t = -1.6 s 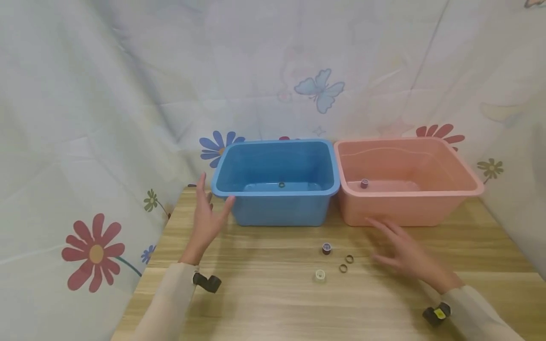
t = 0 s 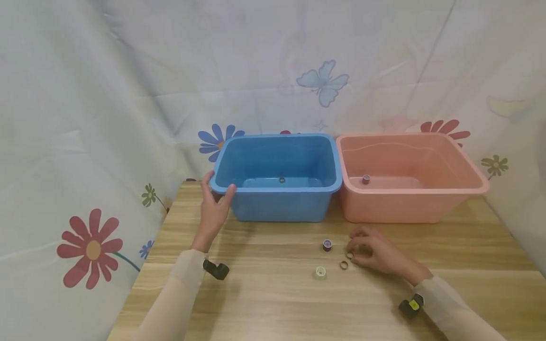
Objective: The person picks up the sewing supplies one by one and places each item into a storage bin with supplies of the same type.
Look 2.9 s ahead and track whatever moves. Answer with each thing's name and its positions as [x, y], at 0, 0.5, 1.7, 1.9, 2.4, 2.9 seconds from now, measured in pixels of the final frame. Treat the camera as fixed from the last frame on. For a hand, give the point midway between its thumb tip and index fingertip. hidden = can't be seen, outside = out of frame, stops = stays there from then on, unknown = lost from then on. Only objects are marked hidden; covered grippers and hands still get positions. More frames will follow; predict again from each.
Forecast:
metal thimble ring: [349, 255] [350, 251] [351, 233] [350, 226] [343, 198] [332, 163]
right hand: [343, 253] [343, 253] [343, 232] [342, 226] [337, 196] [325, 166]

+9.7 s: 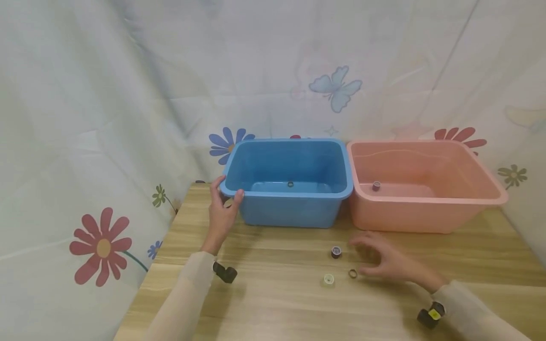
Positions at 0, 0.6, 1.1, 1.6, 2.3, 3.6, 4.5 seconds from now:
metal thimble ring: [352, 274] [352, 274] [352, 273] [353, 274] [354, 273] [360, 259] [357, 239]
right hand: [345, 255] [345, 266] [346, 271] [346, 272] [345, 268] [351, 253] [349, 238]

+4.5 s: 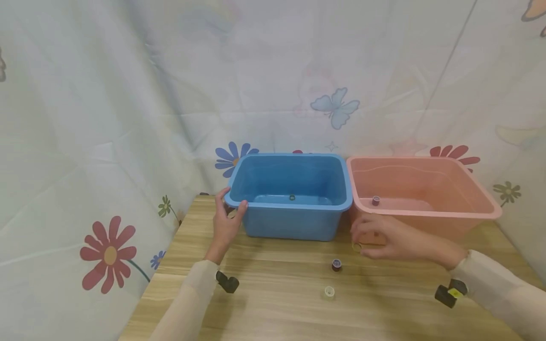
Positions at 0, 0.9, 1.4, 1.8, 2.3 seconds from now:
metal thimble ring: [357, 247] [342, 213] [330, 192] [319, 179] [309, 166]
right hand: [349, 248] [334, 214] [324, 194] [313, 182] [304, 169]

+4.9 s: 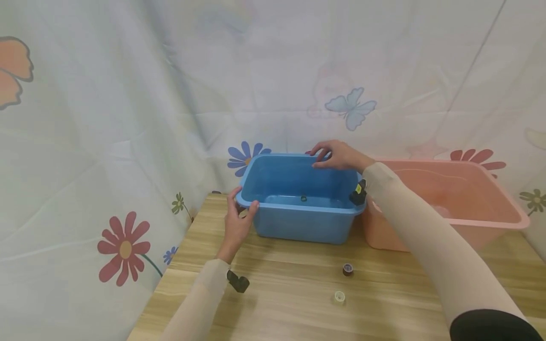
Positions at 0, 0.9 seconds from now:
right hand: [305, 161] [317, 159]

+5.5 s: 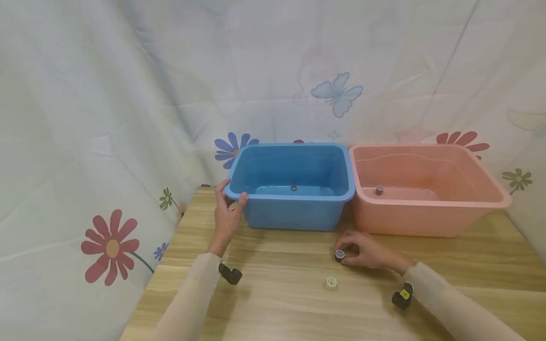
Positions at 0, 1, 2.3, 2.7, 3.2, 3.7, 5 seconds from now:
dark purple thread spool: [340, 255] [344, 244] [363, 194] [374, 169] [387, 151] [398, 145] [390, 193]
right hand: [331, 254] [335, 244] [354, 197] [364, 176] [377, 157] [386, 149] [393, 149]

